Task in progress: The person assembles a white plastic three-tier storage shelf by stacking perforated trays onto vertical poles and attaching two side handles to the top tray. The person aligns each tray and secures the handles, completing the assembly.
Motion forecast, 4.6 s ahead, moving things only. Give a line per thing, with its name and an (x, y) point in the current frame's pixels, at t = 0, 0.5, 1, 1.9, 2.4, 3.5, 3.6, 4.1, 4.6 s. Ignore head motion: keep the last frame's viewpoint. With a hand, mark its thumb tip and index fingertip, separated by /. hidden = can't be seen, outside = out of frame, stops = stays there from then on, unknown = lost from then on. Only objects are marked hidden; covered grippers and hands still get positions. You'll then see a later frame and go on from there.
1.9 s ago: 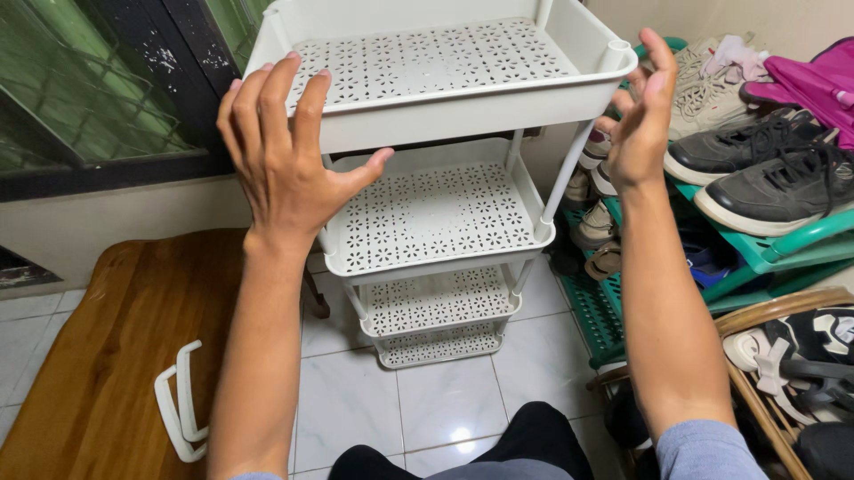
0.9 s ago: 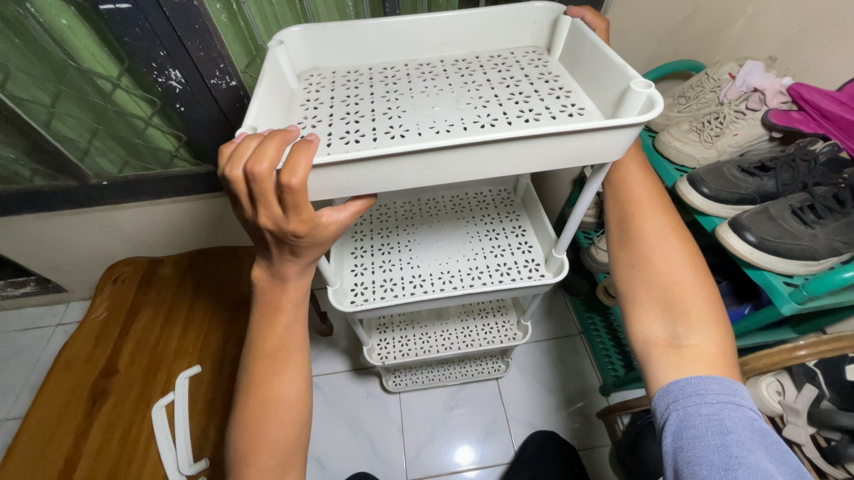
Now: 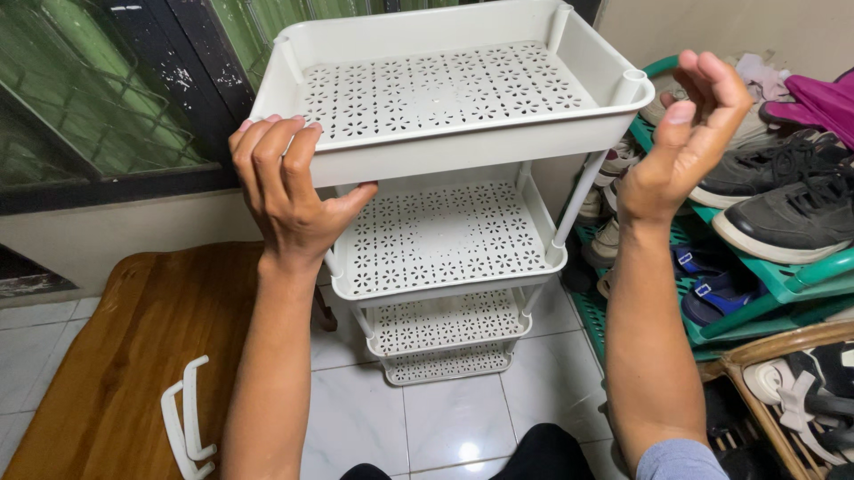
left hand: (365, 163)/(316, 133) (348, 182)/(292, 122) (240, 50)/(263, 62) (270, 42)/(311, 44) (286, 101)/(259, 70) (359, 176)/(312, 119) (348, 176)/(296, 121) (360, 179)/(285, 127) (369, 180)/(291, 132)
right hand: (676, 105)/(695, 72) (593, 116)/(622, 92) (588, 120)/(621, 90) (582, 121)/(618, 96) (583, 122)/(621, 98) (530, 167)/(624, 95) (533, 167)/(624, 94) (640, 144)/(667, 77) (609, 14)/(570, 32)

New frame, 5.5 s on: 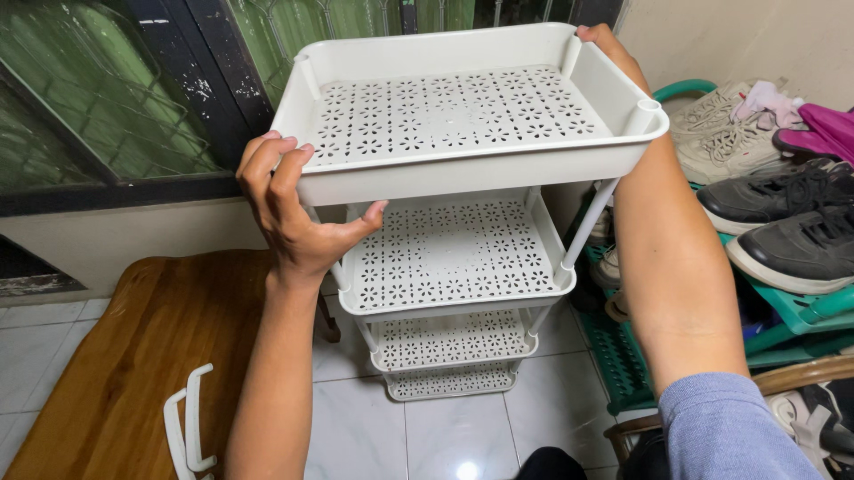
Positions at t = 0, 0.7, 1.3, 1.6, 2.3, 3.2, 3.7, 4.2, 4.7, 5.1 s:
left hand: (389, 198)/(307, 152) (386, 195)/(308, 150) (377, 200)/(292, 144) (249, 162)/(321, 158) (250, 130)/(322, 168) (245, 151)/(312, 148) (322, 200)/(281, 138) (362, 202)/(275, 150) (407, 201)/(383, 159) (398, 175)/(406, 149)
right hand: (585, 27)/(564, 41) (653, 152)/(690, 95) (558, 181)/(656, 104) (556, 179)/(655, 104) (558, 175)/(655, 109) (569, 172)/(656, 107) (578, 169)/(660, 109) (560, 181)/(653, 112) (490, 210)/(534, 147) (475, 183)/(505, 139)

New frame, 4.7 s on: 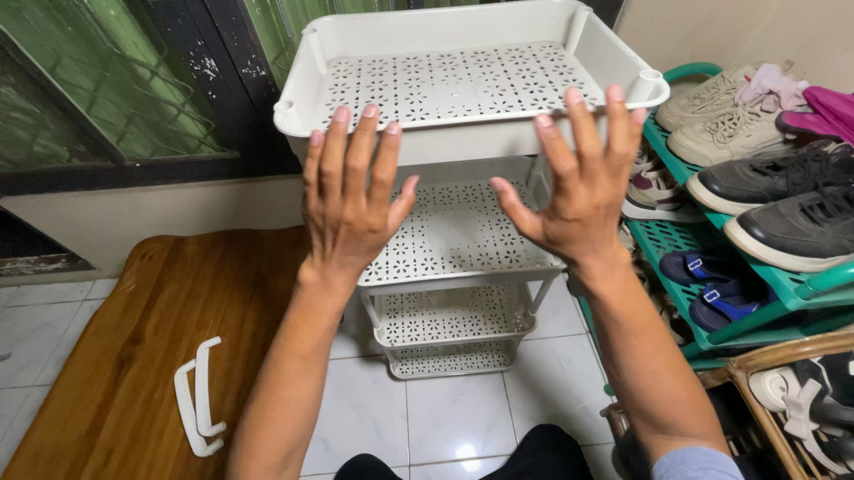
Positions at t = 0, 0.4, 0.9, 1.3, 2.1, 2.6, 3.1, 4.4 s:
white plastic handle: (185, 408) (185, 408) (185, 408) (185, 408) (185, 408) (185, 408) (185, 408) (199, 393)
left hand: (416, 171)/(394, 125) (408, 145)/(417, 116) (410, 151)/(415, 116) (410, 152)/(419, 117) (403, 149)/(413, 118) (404, 228)/(403, 199) (409, 305)/(401, 273) (230, 396)/(202, 403)
right hand: (497, 181)/(542, 115) (482, 154)/(514, 108) (481, 159)/(517, 106) outside outside (474, 269)/(475, 238) (455, 288)/(469, 253) (426, 354)/(426, 334)

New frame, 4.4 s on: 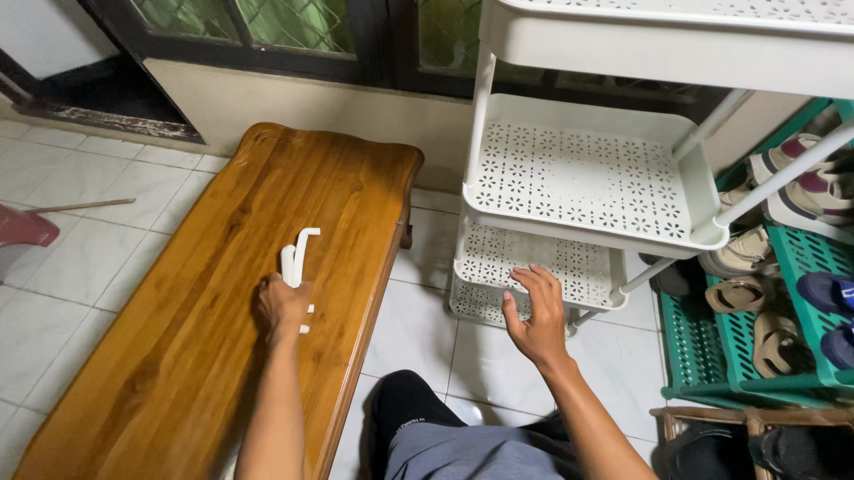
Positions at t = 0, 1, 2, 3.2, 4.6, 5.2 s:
white plastic handle: (288, 272) (527, 294) (564, 282) (574, 268) (542, 271) (553, 273)
white plastic handle: (300, 264) (547, 285) (650, 296) (648, 284) (643, 294) (631, 292)
left hand: (309, 284)/(285, 283) (523, 314)/(516, 295) (534, 270)/(549, 270) (528, 279)/(547, 261) (508, 271)/(524, 250) (535, 271)/(538, 248)
right hand: (508, 295)/(514, 276) (537, 296)/(538, 279) (622, 279)/(614, 270) (620, 288)/(608, 273) (625, 287)/(617, 267) (613, 286)/(598, 269)

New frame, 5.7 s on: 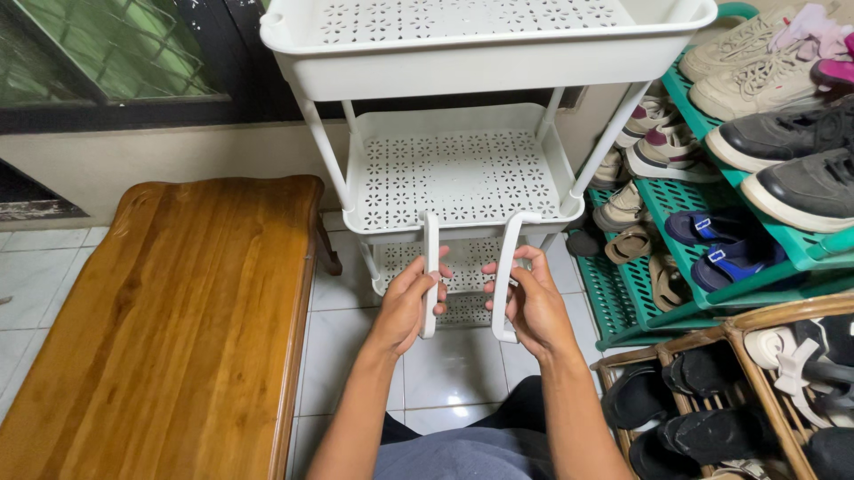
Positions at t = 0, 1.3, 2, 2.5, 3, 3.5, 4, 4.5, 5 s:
white plastic handle: (432, 273) (437, 269) (452, 243) outside outside outside outside stops
white plastic handle: (503, 276) (518, 279) (583, 255) (758, 167) outside outside outside stops
left hand: (435, 276)/(446, 252) (439, 278)/(447, 256) (454, 261)/(444, 205) (445, 77)/outside outside (441, 14)/outside stops
right hand: (514, 265)/(511, 255) (515, 271)/(512, 257) (574, 248)/(586, 210) (771, 121)/(787, 74) outside outside outside outside outside

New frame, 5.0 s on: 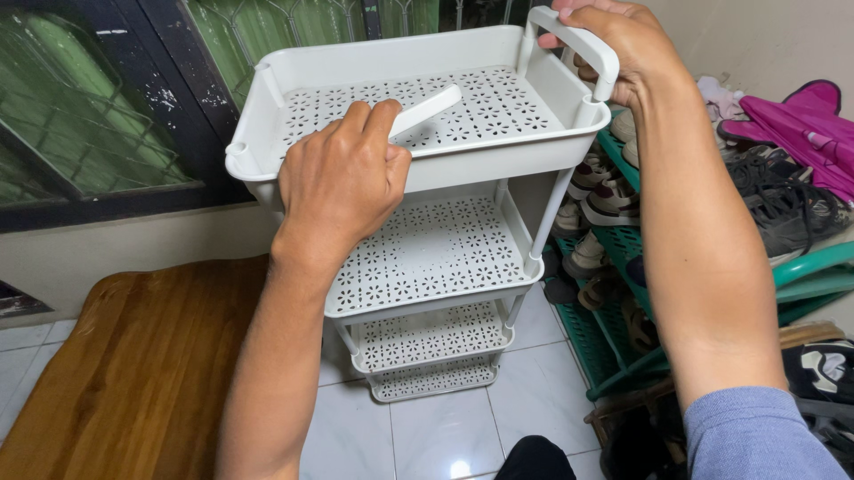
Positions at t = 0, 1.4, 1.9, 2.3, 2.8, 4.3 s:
right hand: (566, 16)/(557, 7) (619, 58)/(610, 36) (630, 69)/(604, 36) (616, 74)/(593, 41) (613, 63)/(595, 51) (544, 38)/(544, 5)

